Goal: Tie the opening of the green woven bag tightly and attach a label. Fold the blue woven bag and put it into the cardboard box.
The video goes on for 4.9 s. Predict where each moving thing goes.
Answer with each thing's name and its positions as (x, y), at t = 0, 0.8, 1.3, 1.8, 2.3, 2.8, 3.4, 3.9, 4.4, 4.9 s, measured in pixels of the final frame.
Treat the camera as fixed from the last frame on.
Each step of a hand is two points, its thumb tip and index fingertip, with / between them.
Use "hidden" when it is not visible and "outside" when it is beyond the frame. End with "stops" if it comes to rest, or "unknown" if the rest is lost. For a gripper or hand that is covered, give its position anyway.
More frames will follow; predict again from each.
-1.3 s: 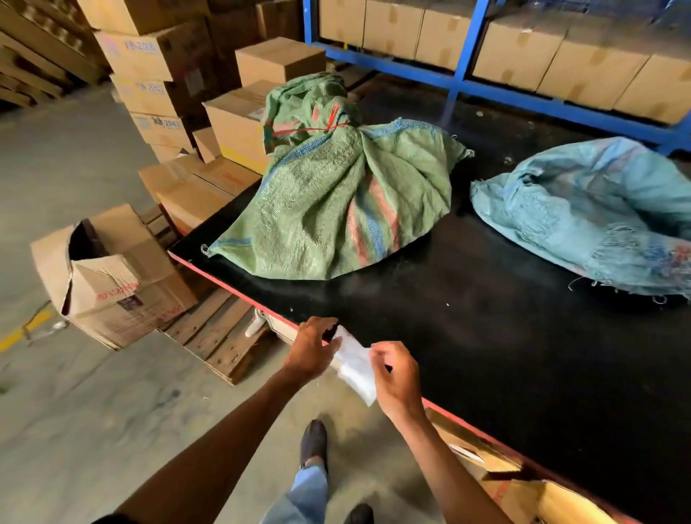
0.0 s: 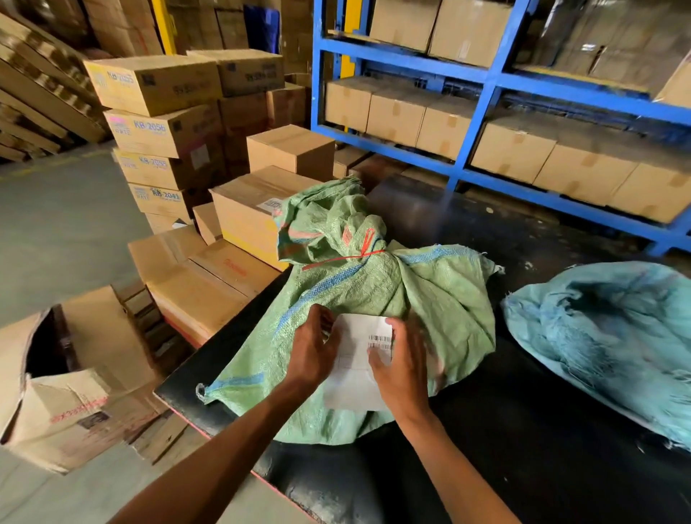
white paper label: (358, 362) (357, 366) (359, 364) (339, 296) stops
green woven bag: (356, 305) (356, 305) (356, 305) (359, 305) (371, 284) (373, 279) stops
blue woven bag: (610, 340) (610, 340) (610, 340) (610, 340) (610, 340) (610, 340) (637, 348) (591, 357) (600, 381) (651, 459)
left hand: (339, 323)/(333, 320) (355, 390)/(346, 339) (343, 387)/(332, 327) (336, 348)/(320, 307) (329, 301)/(336, 254) (498, 315)/(502, 289) (558, 384)/(557, 351) (621, 478)/(616, 459) (572, 464)/(590, 435) outside
right hand: (370, 350)/(384, 323) (359, 383)/(369, 332) (372, 383)/(375, 333) (413, 309)/(439, 288) (415, 271)/(434, 267) (501, 329)/(499, 321) (624, 427)/(637, 385) (635, 435)/(633, 398) outside/(628, 505) outside

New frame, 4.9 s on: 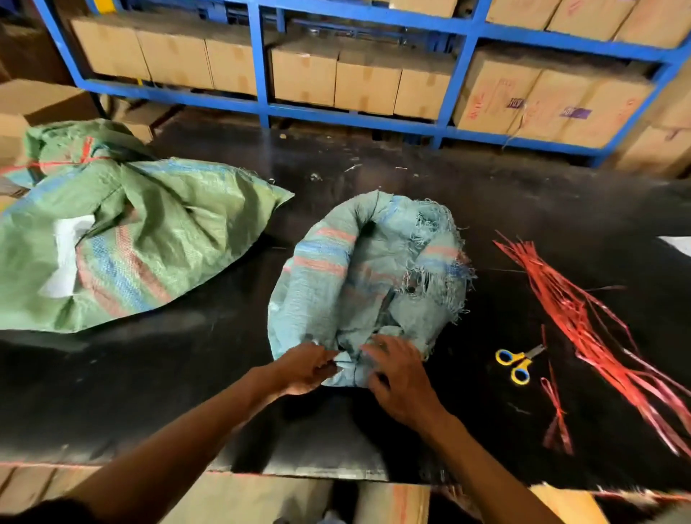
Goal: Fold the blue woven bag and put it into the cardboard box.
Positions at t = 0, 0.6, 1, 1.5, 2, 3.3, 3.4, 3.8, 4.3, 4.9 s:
blue woven bag: (370, 286) (362, 317) (353, 325) (355, 319) (360, 300) (370, 260) (371, 262) (350, 308) (301, 394) (359, 484)
left hand: (338, 363)/(339, 355) (340, 408)/(346, 403) (339, 373)/(337, 366) (335, 361)/(339, 358) (335, 345)/(334, 344) (334, 282)/(331, 280) (338, 274)/(330, 279) (308, 319)/(305, 322) (265, 410)/(274, 387) (333, 458)/(346, 419)
right hand: (372, 375)/(364, 353) (363, 372)/(360, 371) (353, 375)/(357, 382) (360, 384)/(369, 385) (371, 339)/(379, 348) (353, 278)/(380, 290) (354, 279)/(376, 292) (336, 364)/(339, 322) (276, 430)/(306, 392) (378, 500)/(384, 460)

